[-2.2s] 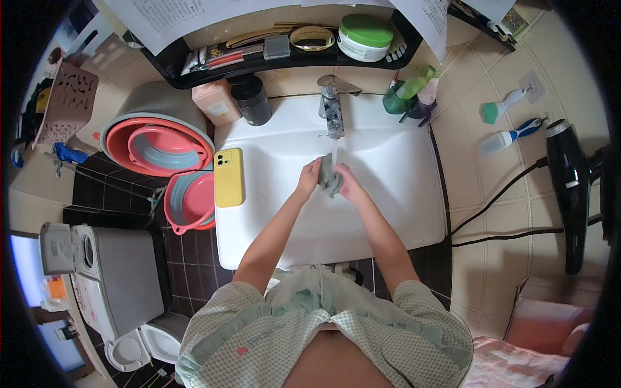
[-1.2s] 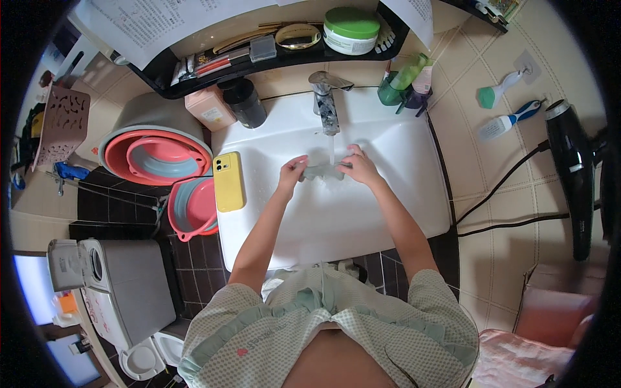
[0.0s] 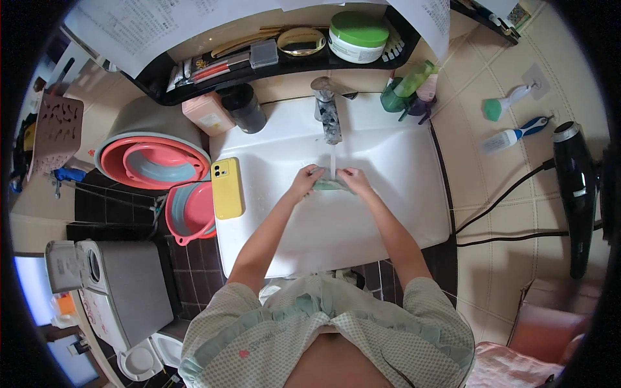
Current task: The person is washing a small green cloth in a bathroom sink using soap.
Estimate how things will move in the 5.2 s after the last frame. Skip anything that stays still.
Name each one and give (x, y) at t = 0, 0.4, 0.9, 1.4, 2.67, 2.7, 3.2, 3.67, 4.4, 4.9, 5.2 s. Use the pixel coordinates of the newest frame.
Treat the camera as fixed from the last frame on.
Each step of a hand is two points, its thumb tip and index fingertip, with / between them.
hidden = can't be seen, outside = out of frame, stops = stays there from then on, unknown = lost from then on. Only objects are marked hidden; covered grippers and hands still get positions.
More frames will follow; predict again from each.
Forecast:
small green cloth: (331, 182) (323, 181) (319, 186) (318, 183) (328, 182) (327, 181) (325, 187) (327, 185) (331, 177) (328, 178) (322, 172)
left hand: (323, 171)/(323, 176) (317, 173)/(318, 175) (309, 167)/(309, 174) (309, 172)/(309, 172) (311, 175)/(319, 178) (311, 175)/(318, 178) (320, 172)/(328, 174) (322, 178)/(331, 175) (322, 159)/(333, 161) (326, 169)/(335, 164) (315, 155)/(328, 157)
right hand: (338, 170)/(339, 174) (335, 173)/(333, 176) (325, 175)/(325, 180) (331, 183)/(333, 185) (339, 160)/(338, 167) (339, 160)/(338, 166) (333, 168)/(331, 170) (329, 175)/(330, 174) (359, 113)/(354, 124) (349, 96)/(351, 109) (361, 130)/(363, 146)

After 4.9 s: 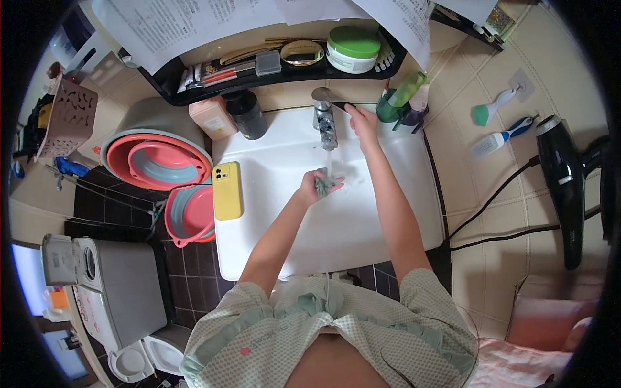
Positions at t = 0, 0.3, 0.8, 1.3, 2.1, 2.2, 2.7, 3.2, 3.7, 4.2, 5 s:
small green cloth: (325, 184) (320, 178) (330, 179) (368, 159) (361, 186) (338, 198) (326, 206) (326, 203) (326, 199) (337, 191) (338, 189)
pink soap tube: (419, 98) (419, 98) (419, 98) (428, 98) (386, 178) (357, 191) (330, 214) (335, 212) (354, 165) (361, 152) (375, 164)
left hand: (324, 175)/(332, 171) (314, 162)/(326, 164) (330, 163)/(332, 171) (381, 152)/(386, 143) (373, 161)/(382, 166) (356, 182)/(360, 178) (337, 209)/(342, 202) (330, 214)/(340, 199) (321, 180)/(328, 178) (328, 171)/(347, 173) (330, 169)/(348, 167)
right hand: (347, 105)/(349, 118) (358, 137)/(359, 153) (417, 111)/(423, 107) (424, 97)/(428, 97) (391, 191)/(391, 184) (377, 193)/(376, 183) (338, 169)/(341, 184) (340, 185)/(335, 208) (353, 166)/(342, 163) (352, 158)/(346, 155) (366, 164)/(362, 158)

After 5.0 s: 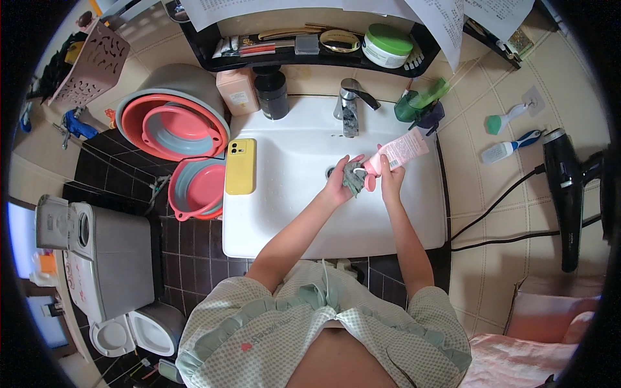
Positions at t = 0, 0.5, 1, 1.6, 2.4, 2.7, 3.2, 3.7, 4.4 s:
small green cloth: (353, 178) (349, 189) (350, 184) (366, 173) (425, 123) (412, 134) (349, 185) (328, 180) (324, 177)
pink soap tube: (397, 153) (403, 163) (389, 170) (419, 158) (444, 100) stops
left hand: (348, 157)/(365, 158) (358, 173)/(366, 165) (365, 173)/(365, 166) (383, 158)/(381, 156) (428, 100)/(436, 107) (417, 113)/(425, 118) (347, 170)/(356, 176) (322, 173)/(330, 172) (322, 172)/(334, 172)
right hand: (384, 156)/(380, 150) (395, 158)/(391, 153) (389, 165)/(382, 161) (411, 157)/(403, 155) (439, 109)/(443, 108) (436, 127)/(433, 125) (362, 171)/(358, 174) (342, 162)/(338, 169) (326, 170)/(329, 174)

